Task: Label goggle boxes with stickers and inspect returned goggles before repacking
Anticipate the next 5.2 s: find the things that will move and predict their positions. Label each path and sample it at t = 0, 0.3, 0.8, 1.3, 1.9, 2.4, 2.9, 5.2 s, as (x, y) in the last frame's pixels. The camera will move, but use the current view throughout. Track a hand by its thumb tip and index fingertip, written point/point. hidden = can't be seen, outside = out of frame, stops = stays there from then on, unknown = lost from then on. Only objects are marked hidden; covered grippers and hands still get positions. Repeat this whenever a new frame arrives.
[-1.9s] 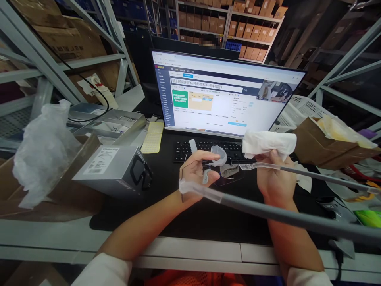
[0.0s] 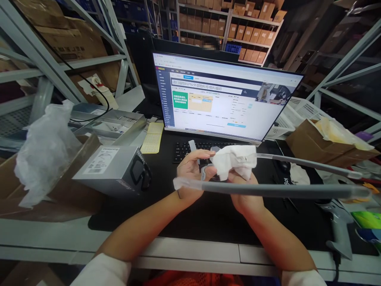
clear goggles with gray arms: (207, 173) (203, 168) (205, 173) (204, 167) (217, 183) (215, 180) (216, 175) (186, 143)
white tissue: (235, 160) (235, 160) (237, 163) (229, 165) (286, 141) (292, 141) (295, 141) hidden
left hand: (216, 169)/(209, 158) (216, 169)/(209, 160) (217, 170)/(209, 160) (217, 169)/(209, 158) (223, 180)/(217, 165) (225, 183)/(220, 167) (210, 167)/(225, 165) (174, 129)/(184, 136)
right hand: (226, 173)/(225, 166) (226, 173)/(222, 163) (226, 176)/(226, 176) (223, 175)/(219, 170) (282, 148)/(286, 147) (291, 143)/(290, 142) (293, 142)/(292, 141) (354, 165)/(358, 166)

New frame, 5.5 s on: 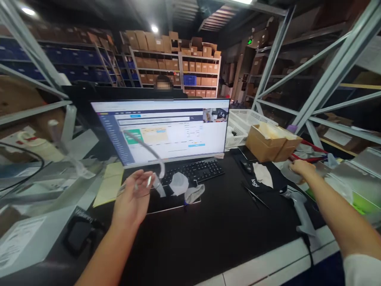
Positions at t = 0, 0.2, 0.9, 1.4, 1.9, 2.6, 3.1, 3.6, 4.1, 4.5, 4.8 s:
clear goggles with gray arms: (131, 181) (133, 186) (80, 203) (141, 197) (182, 224) (123, 190) (124, 190) (127, 192) (136, 198) (137, 198) (141, 198)
narrow translucent plastic sleeve: (159, 186) (159, 186) (158, 186) (165, 162) (184, 199) (215, 174) (215, 170) (214, 173) stops
left hand: (132, 174)/(141, 172) (139, 177)/(141, 172) (90, 188)/(88, 179) (128, 196)/(151, 187) (181, 217)/(189, 204) (137, 188)/(134, 178) (136, 189)/(132, 180) (133, 190)/(129, 183) (140, 193)/(135, 184) (141, 192)/(135, 184) (145, 193)/(139, 185)
right hand: (289, 145)/(291, 150) (255, 158)/(254, 159) (140, 176)/(150, 178) (176, 186)/(172, 187) (180, 187)/(180, 189) (210, 174)/(214, 178) (213, 169)/(212, 176) (208, 177)/(211, 178) stops

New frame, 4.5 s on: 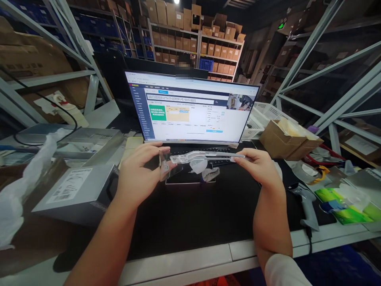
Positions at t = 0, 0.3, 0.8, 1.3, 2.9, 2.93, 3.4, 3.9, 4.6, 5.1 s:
clear goggles with gray arms: (170, 164) (172, 166) (189, 194) (186, 166) (174, 150) (175, 150) (167, 144) (173, 145) (188, 177) (194, 166)
translucent white plastic bag: (198, 164) (198, 164) (198, 164) (198, 164) (199, 168) (200, 169) (225, 169) (251, 170) (212, 206) (217, 192)
narrow translucent plastic sleeve: (235, 159) (235, 160) (228, 164) (236, 163) (185, 147) (185, 147) (178, 143) (182, 144) (189, 170) (196, 154)
left hand: (176, 160)/(170, 152) (178, 161)/(172, 154) (191, 175)/(188, 164) (187, 162)/(186, 155) (176, 151)/(172, 147) (176, 151)/(171, 147) (169, 149)/(164, 144) (172, 149)/(166, 146) (194, 181)/(194, 166) (201, 170)/(194, 166)
right hand: (234, 157)/(233, 160) (234, 158)/(233, 161) (228, 164)/(229, 169) (203, 159)/(209, 170) (201, 166)/(211, 168) (202, 167)/(212, 169) unknown

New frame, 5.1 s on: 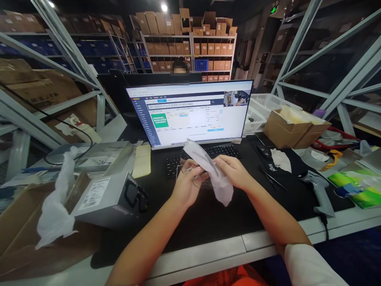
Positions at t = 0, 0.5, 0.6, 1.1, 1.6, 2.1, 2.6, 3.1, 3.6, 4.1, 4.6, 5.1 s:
clear goggles with gray arms: (196, 165) (195, 164) (196, 166) (203, 166) (192, 160) (196, 169) (197, 178) (205, 179) (207, 178) (211, 188) (200, 173) (207, 184)
translucent white plastic bag: (221, 187) (218, 184) (217, 185) (219, 188) (208, 182) (208, 187) (202, 180) (208, 177) (204, 197) (222, 193) (206, 168) (220, 183)
left hand: (203, 167)/(197, 165) (202, 165)/(199, 159) (202, 166)/(197, 160) (208, 174)/(199, 172) (199, 168)/(191, 165) (201, 173)/(198, 159) (203, 172)/(193, 172) (206, 175)/(200, 179) (208, 183)/(203, 180) (217, 189)/(213, 187) (202, 169)/(197, 172) (211, 181)/(207, 183)
right hand: (215, 160)/(212, 169) (214, 167)/(207, 161) (215, 168)/(208, 160) (215, 167)/(206, 158) (212, 169)/(205, 156) (213, 167)/(206, 156) (208, 170)/(214, 178) (206, 173)/(218, 178) (216, 176)/(220, 182) (215, 177)/(217, 182) (208, 180)/(205, 181) (232, 166)/(230, 171)

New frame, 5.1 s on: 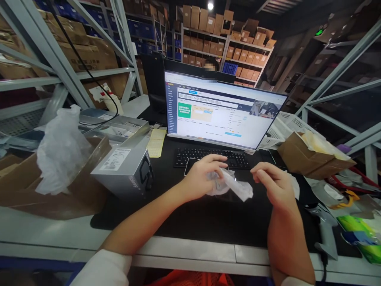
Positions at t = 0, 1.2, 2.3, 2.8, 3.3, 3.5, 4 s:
clear goggles with gray arms: (221, 183) (232, 174) (223, 172) (230, 175) (225, 171) (222, 169) (217, 187)
translucent white plastic bag: (235, 186) (231, 179) (220, 177) (232, 182) (223, 181) (217, 180) (213, 197)
left hand: (226, 182)/(222, 182) (224, 178)/(228, 175) (217, 167)/(218, 168) (221, 180)/(213, 182) (217, 170)/(207, 173) (216, 166)/(203, 171) (225, 178)/(218, 180)
right hand: (251, 173)/(247, 177) (242, 165)/(241, 171) (234, 164)/(235, 172) (243, 164)/(241, 171) (238, 164)/(239, 174) (235, 168)/(234, 165) (215, 188)/(210, 184)

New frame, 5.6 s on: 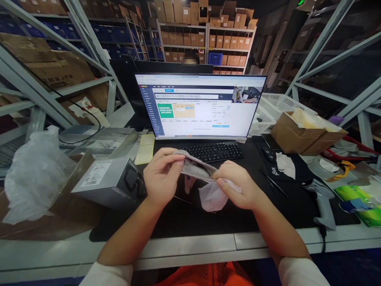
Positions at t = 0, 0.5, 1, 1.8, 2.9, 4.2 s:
clear goggles with gray arms: (219, 189) (234, 171) (232, 178) hidden (219, 170) (225, 200)
translucent white plastic bag: (214, 196) (224, 175) (223, 184) hidden (217, 169) (225, 200)
gray cloth pouch: (194, 169) (182, 167) (200, 185) (199, 171) (195, 176) (204, 206)
left hand: (181, 157)/(186, 157) (179, 167)/(176, 144) (218, 196)/(220, 166) (189, 174)/(206, 154) (200, 182)/(207, 163) (194, 197)/(220, 183)
right hand: (218, 181)/(209, 184) (235, 159)/(225, 158) (263, 150)/(253, 160) unknown

